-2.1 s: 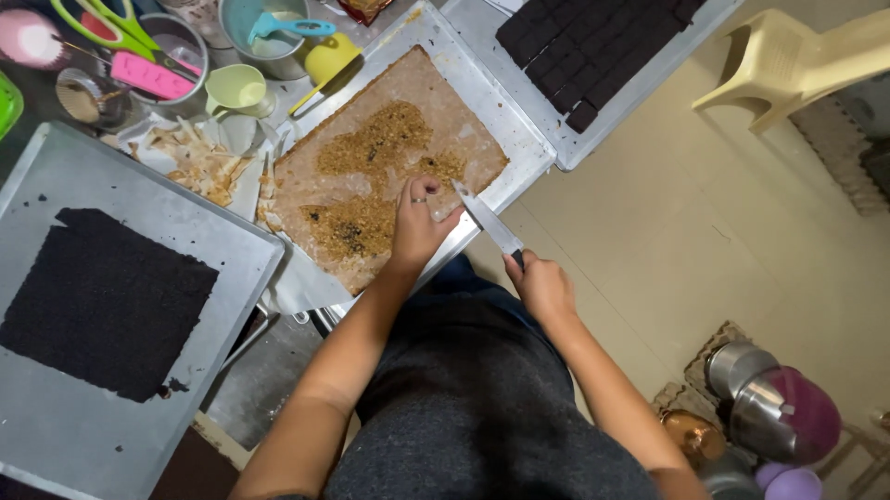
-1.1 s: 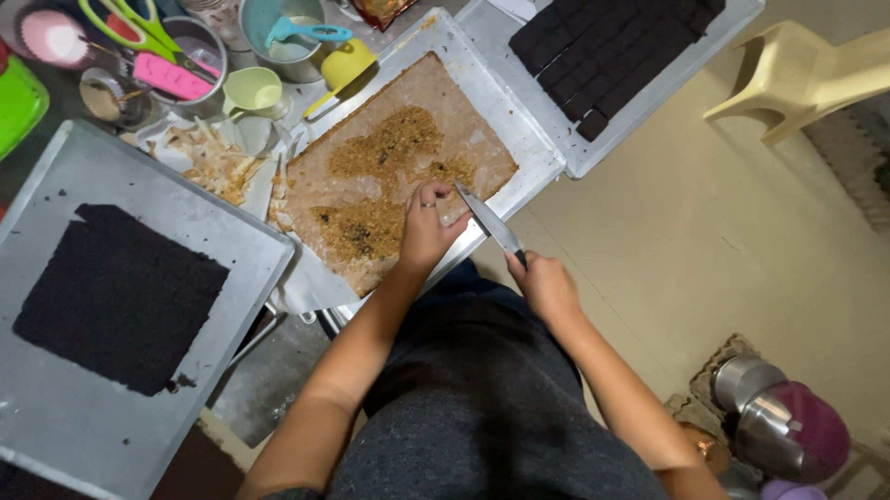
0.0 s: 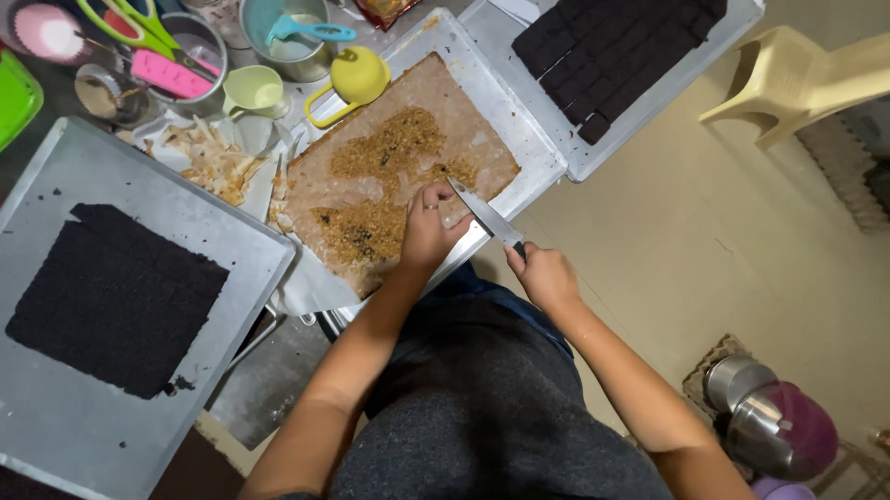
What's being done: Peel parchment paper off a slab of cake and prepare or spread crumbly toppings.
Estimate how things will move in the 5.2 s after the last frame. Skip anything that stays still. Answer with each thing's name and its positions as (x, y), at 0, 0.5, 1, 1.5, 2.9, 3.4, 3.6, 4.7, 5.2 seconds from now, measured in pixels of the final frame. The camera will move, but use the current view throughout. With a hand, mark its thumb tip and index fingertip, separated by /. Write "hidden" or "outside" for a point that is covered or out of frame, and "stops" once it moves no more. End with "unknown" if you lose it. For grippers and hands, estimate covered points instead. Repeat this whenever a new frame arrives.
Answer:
black-handled kitchen knife: (495, 224) (495, 212) (493, 218) (498, 217) (506, 138) (510, 135) (510, 132) (533, 158) (533, 158)
left hand: (471, 218)/(448, 190) (469, 217)/(448, 189) (472, 219)/(445, 193) (469, 219)/(442, 189) (466, 219)/(450, 186) (444, 169)/(433, 152) (443, 170)/(436, 160) (417, 199)/(410, 177) (413, 204)/(408, 182)
right hand: (507, 250)/(525, 262) (510, 245)/(527, 253) (504, 246)/(526, 255) (510, 242)/(528, 251) (506, 174)/(515, 172) (507, 175)/(517, 178) (506, 173)/(517, 177) (444, 152)/(455, 140) (447, 151)/(453, 146)

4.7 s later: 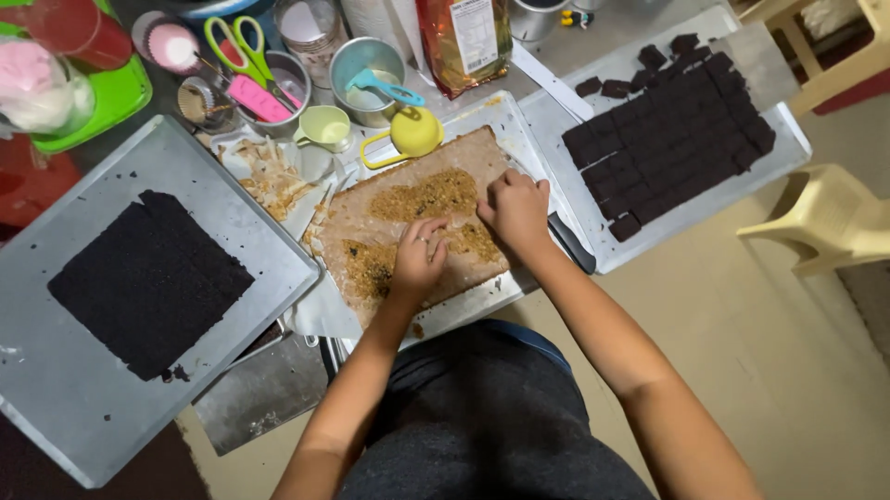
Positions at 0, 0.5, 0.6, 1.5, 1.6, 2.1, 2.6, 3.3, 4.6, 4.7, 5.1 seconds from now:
left hand: (445, 242)/(444, 221) (440, 245)/(441, 224) (441, 246)/(442, 225) (484, 230)/(477, 217) (484, 231)/(473, 213) (480, 233)/(471, 216) (477, 223)/(473, 212) (455, 220)/(442, 188) (410, 241)/(402, 234) (409, 242)/(401, 228) (396, 238)/(403, 229)
right hand: (480, 207)/(493, 198) (483, 206)/(489, 203) (490, 201)/(499, 200) (492, 216)/(492, 207) (496, 213)/(495, 209) (498, 222)/(494, 211) (522, 221)/(519, 220) (509, 175)/(518, 177) (461, 206)/(454, 202) (484, 207)/(478, 202) (503, 209)/(501, 204)

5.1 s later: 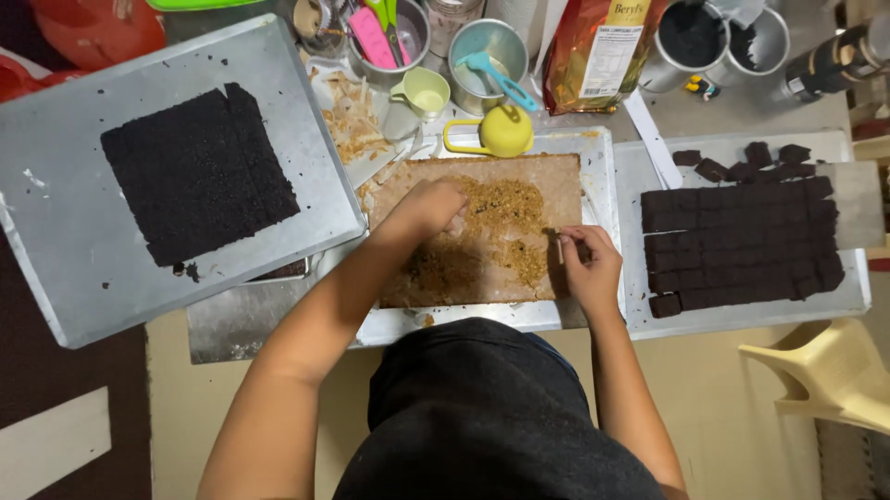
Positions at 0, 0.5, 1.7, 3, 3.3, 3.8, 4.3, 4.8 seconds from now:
left hand: (450, 216)/(460, 210) (448, 232)/(444, 220) (446, 234)/(456, 225) (432, 190)/(437, 184) (459, 239)/(459, 225) (446, 228)/(445, 233) (447, 232)/(445, 232) (404, 176)/(400, 171)
right hand: (567, 235)/(567, 229) (585, 251)/(586, 246) (552, 249)/(551, 242) stops

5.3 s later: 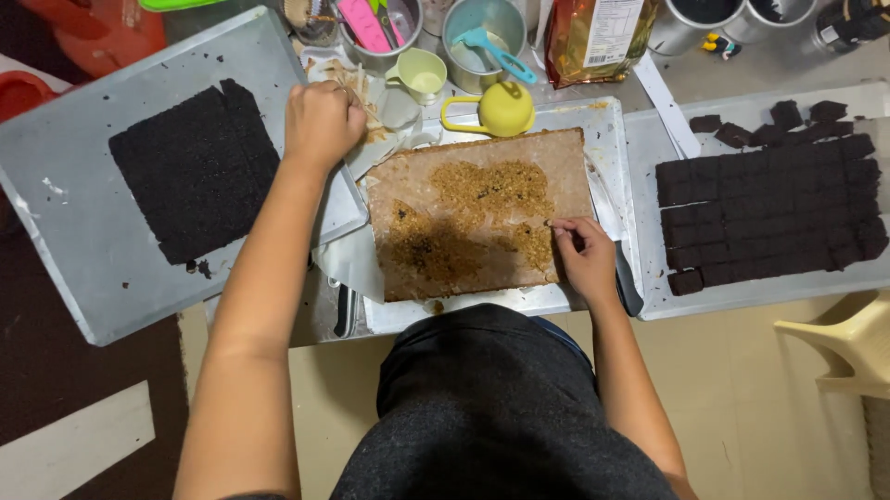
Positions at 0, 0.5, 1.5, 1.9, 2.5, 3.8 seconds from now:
left hand: (355, 109)/(351, 111) (367, 129)/(364, 129) (441, 280)/(419, 242) (416, 230)/(418, 217) (408, 242)/(410, 222) (440, 217)/(440, 210)
right hand: (560, 229)/(558, 223) (555, 221)/(554, 216) (438, 245)/(427, 212) (419, 226)/(420, 199) (434, 195)/(440, 184) (625, 271)/(651, 250)

